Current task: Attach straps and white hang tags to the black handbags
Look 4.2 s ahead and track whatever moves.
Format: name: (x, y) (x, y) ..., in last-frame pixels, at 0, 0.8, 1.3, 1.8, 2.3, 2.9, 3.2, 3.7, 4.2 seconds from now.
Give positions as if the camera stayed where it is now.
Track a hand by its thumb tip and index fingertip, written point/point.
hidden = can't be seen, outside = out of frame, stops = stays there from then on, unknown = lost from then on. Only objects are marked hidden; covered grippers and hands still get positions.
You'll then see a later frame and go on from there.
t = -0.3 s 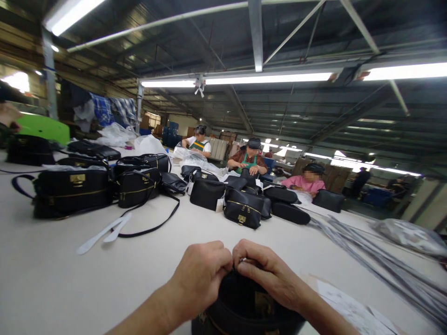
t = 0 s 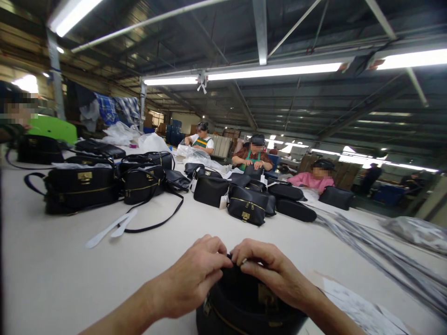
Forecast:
black handbag with gold lock: (248, 307) (235, 297) (245, 295) (245, 294) (250, 296) (259, 297) (260, 301) (258, 294) (237, 291)
left hand: (220, 273)/(236, 279) (209, 268)/(217, 276) (224, 297)/(224, 250) (216, 272)/(222, 274) (219, 270)/(234, 275) (226, 278)/(240, 271) (230, 272)/(238, 280) (231, 269)/(235, 280) (215, 278)/(235, 266)
right hand: (240, 265)/(239, 273) (238, 265)/(237, 273) (240, 262)/(237, 269) (242, 262)/(239, 269) (247, 261)/(247, 270) (249, 265)/(251, 274) (249, 262)/(251, 270) (240, 262)/(240, 272) (242, 261)/(244, 269)

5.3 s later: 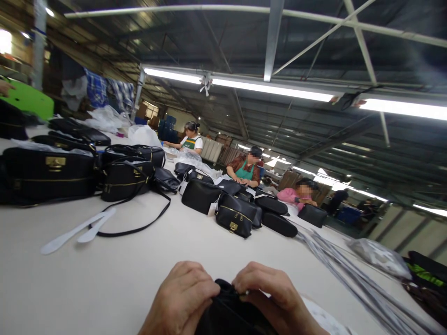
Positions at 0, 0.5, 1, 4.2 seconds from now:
black handbag with gold lock: (234, 318) (231, 316) (226, 313) (208, 309)
left hand: (207, 298)/(223, 299) (219, 292)/(235, 300) (215, 303)/(211, 286) (186, 306)/(208, 284)
right hand: (241, 287)/(237, 297) (239, 288)/(236, 300) (218, 284)/(223, 292) (234, 294)/(224, 258)

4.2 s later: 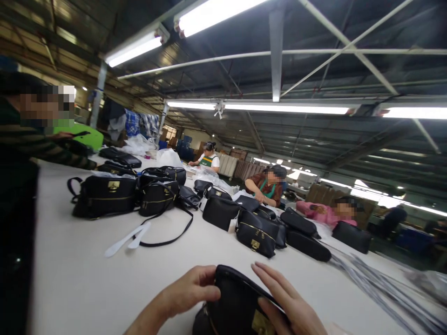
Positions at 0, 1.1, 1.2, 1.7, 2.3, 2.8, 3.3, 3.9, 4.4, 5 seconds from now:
black handbag with gold lock: (239, 309) (262, 321) (263, 324) (273, 332) outside (269, 330) (263, 325) (274, 331) (283, 334) outside
left hand: (221, 302)/(237, 287) (235, 323)/(236, 304) (236, 319)/(235, 302) (234, 314)/(230, 300) (238, 300)/(242, 295) (236, 294)/(240, 295) (235, 296)/(248, 301) (237, 295)/(250, 295) (237, 299)/(255, 298) (249, 303)/(263, 297)
right hand: (261, 301)/(249, 267) (245, 280)/(248, 291) (240, 277)/(239, 281) (242, 276)/(242, 283) (251, 274)/(253, 285) (270, 278)/(281, 296) (273, 293)/(267, 301) (268, 299)/(253, 307) (276, 299)/(255, 302) (277, 303)/(273, 315)

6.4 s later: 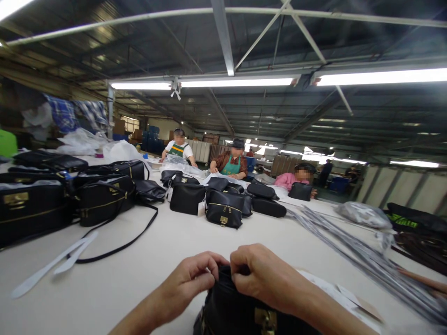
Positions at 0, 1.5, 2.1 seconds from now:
black handbag with gold lock: (246, 313) (259, 323) (244, 301)
left hand: (217, 280)/(214, 289) (223, 276)/(229, 270) (228, 280)/(235, 273)
right hand: (243, 281)/(235, 288) (242, 278)/(235, 265) (249, 278)/(250, 299)

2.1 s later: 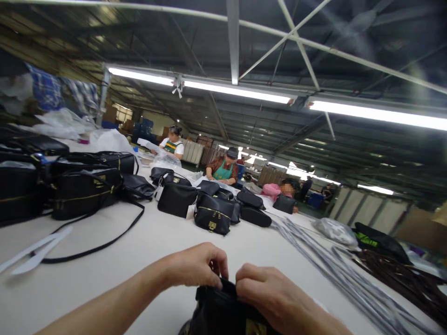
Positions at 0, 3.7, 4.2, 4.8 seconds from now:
black handbag with gold lock: (234, 315) (174, 310) (186, 309) (186, 309)
left hand: (218, 291)/(225, 284) (143, 299)/(149, 288) (162, 311)/(167, 270) outside
right hand: (241, 290)/(240, 313) outside outside outside

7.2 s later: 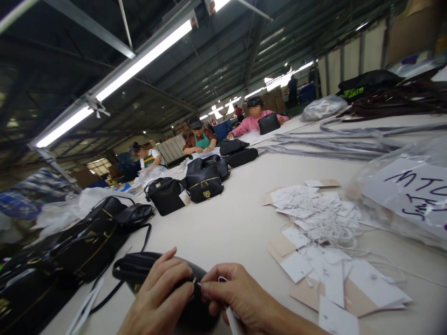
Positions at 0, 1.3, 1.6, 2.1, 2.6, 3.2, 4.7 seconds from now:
black handbag with gold lock: (171, 287) (171, 289) (168, 291) (163, 293) (160, 294) (161, 295) (159, 287)
white hang tag with string: (234, 323) (231, 330) (231, 329) (230, 328) (224, 329) hidden (224, 321)
left hand: (182, 290)/(194, 292) (182, 299)/(194, 306) (180, 305)/(192, 313) (178, 314)/(190, 324) (177, 311)/(189, 321) (175, 308)/(181, 308) (209, 325)/(224, 334)
right hand: (203, 294)/(203, 290) (196, 297)/(199, 289) (193, 292)/(203, 282) (187, 283)/(197, 290) (180, 278)/(192, 289) (184, 283)/(193, 294) (205, 241)/(210, 254)

